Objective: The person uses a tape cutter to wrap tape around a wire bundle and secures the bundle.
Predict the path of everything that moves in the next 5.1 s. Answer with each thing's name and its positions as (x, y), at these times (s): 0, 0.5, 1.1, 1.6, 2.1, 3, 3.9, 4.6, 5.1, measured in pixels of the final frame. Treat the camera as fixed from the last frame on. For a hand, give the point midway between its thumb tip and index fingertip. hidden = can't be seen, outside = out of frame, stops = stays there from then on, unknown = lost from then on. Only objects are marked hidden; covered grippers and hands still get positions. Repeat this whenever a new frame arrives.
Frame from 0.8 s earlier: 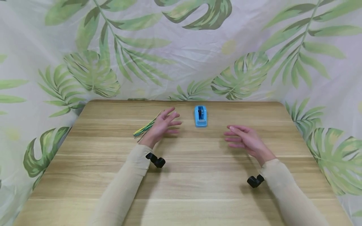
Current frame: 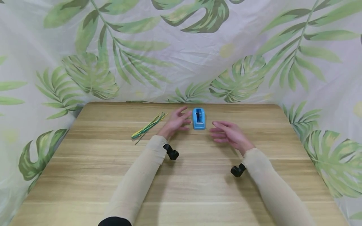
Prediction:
left hand: (182, 109) (188, 109) (189, 113) stops
right hand: (207, 123) (202, 119) (195, 120) stops

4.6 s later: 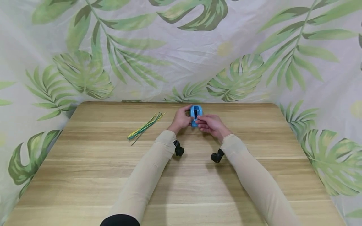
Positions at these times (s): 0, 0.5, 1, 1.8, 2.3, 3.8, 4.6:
right hand: (190, 118) (190, 119) (191, 121) (191, 123) (191, 124) (191, 126) (191, 128)

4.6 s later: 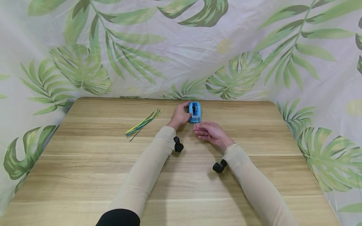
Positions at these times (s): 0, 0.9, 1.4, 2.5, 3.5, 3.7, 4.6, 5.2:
right hand: (189, 125) (190, 126) (190, 127) (190, 130) (190, 132) stops

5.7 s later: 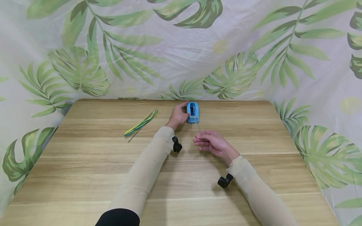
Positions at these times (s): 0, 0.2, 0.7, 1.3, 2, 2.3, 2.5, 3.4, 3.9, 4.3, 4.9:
right hand: (190, 136) (190, 136) (191, 138) (190, 140) (191, 141) (191, 142) (191, 142) (191, 145) stops

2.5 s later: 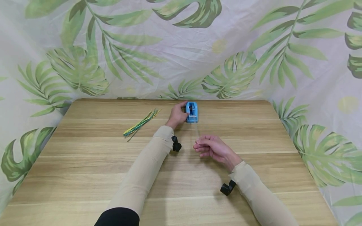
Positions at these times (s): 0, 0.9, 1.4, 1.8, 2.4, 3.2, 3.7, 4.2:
left hand: (182, 107) (182, 107) (182, 108) (182, 107) (181, 108) (157, 105) (133, 108) (132, 115)
right hand: (190, 142) (190, 144) (190, 145) (190, 146) (190, 147) stops

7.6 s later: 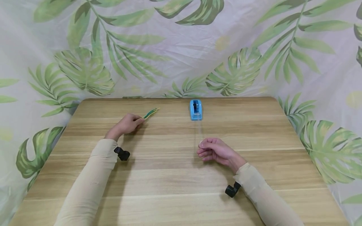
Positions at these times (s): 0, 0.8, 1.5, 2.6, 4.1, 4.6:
green and yellow wire bundle: (142, 119) (142, 123) (148, 125) (181, 135) (202, 139) (203, 139)
left hand: (136, 123) (136, 123) (142, 125) (175, 135) (194, 139) (194, 139)

